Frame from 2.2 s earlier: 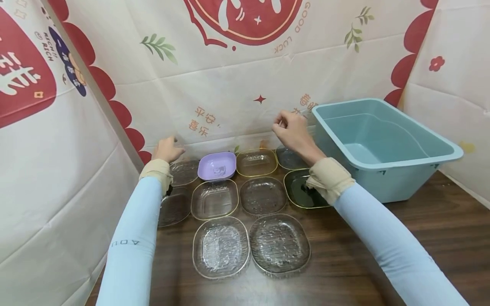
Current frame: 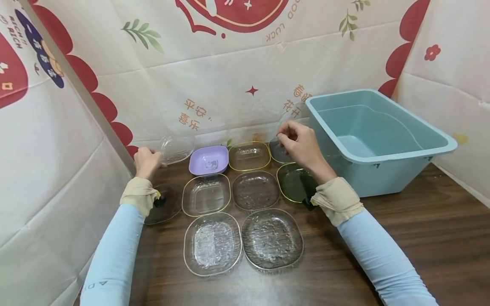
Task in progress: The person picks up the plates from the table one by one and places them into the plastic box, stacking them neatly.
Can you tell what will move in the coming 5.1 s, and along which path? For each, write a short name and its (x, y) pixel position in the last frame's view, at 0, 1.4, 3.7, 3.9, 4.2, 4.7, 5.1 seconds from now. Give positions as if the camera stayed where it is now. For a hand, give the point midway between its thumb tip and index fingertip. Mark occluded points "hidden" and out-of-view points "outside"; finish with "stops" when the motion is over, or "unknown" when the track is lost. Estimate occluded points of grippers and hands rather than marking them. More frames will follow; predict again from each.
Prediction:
clear plastic plate: (175, 151) (260, 154) (355, 124) (356, 133) (354, 142) (352, 146) (352, 147)
left hand: (168, 157) (245, 159) (250, 153) (250, 153) (250, 154) stops
right hand: (286, 136) (283, 142) (379, 112) (378, 121) (374, 131) (366, 139) (364, 140)

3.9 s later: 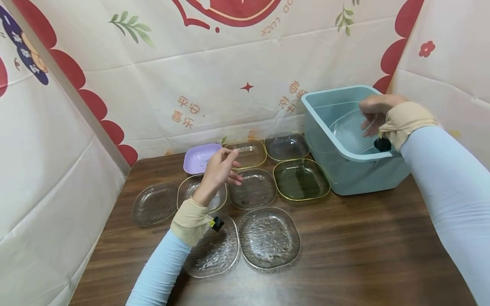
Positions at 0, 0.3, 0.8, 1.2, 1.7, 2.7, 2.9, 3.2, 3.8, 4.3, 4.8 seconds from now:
clear plastic plate: (352, 130) (350, 139) (349, 143) stops
right hand: (374, 118) (370, 127) (362, 136) (360, 137) (360, 139) (361, 140) (361, 140) (359, 141) (363, 133) (364, 99) (313, 104)

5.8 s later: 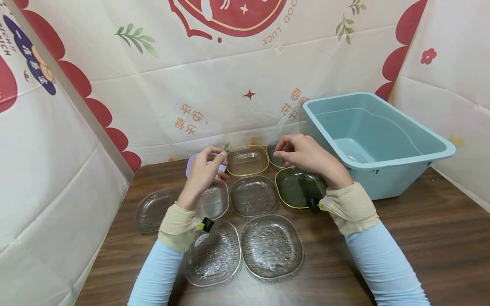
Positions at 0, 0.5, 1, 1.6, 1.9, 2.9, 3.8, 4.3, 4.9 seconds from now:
smoky gray translucent plate: (157, 211) (157, 211) (157, 211) (157, 211) (159, 212) hidden (149, 190) (164, 184) (203, 178)
left hand: (232, 153) (181, 148) (158, 166) (161, 196) (154, 198) unknown

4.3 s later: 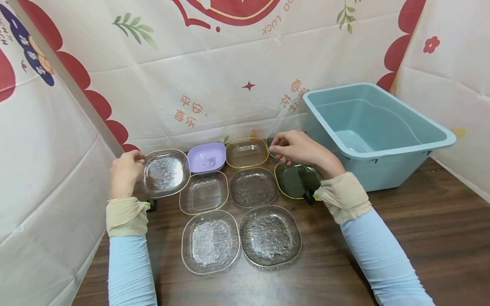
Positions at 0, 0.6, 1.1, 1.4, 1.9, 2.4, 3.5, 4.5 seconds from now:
smoky gray translucent plate: (164, 173) (201, 168) (232, 163) (246, 166) (256, 167) (257, 162) (282, 130) (343, 80)
left hand: (151, 159) (188, 154) (219, 154) (232, 155) (241, 156) stops
right hand: (278, 150) (278, 152) (274, 139) (274, 139) (275, 148) (276, 145) (307, 114) (368, 65)

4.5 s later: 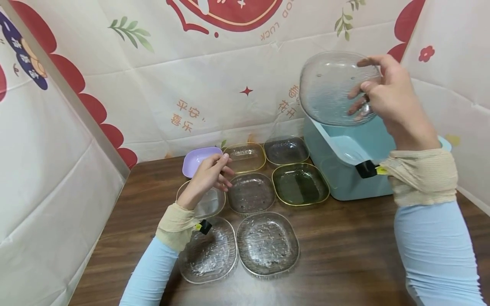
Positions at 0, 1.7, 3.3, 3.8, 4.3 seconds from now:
smoky gray translucent plate: (341, 89) (348, 149) (353, 155) stops
right hand: (365, 75) (360, 144) (368, 140) (367, 143) (355, 121)

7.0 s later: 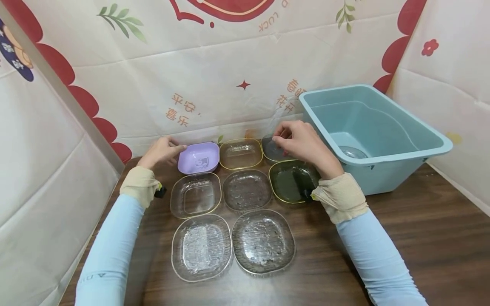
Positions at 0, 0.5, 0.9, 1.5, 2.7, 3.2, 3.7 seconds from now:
purple plastic plate: (198, 158) (198, 158) (199, 158) (193, 157) (210, 150) (233, 154) (244, 158)
left hand: (191, 148) (194, 163) (193, 163) (187, 160) (195, 153) (213, 155) (225, 156)
right hand: (282, 141) (283, 140) (281, 141) (281, 141) (281, 141) (282, 139) (278, 127)

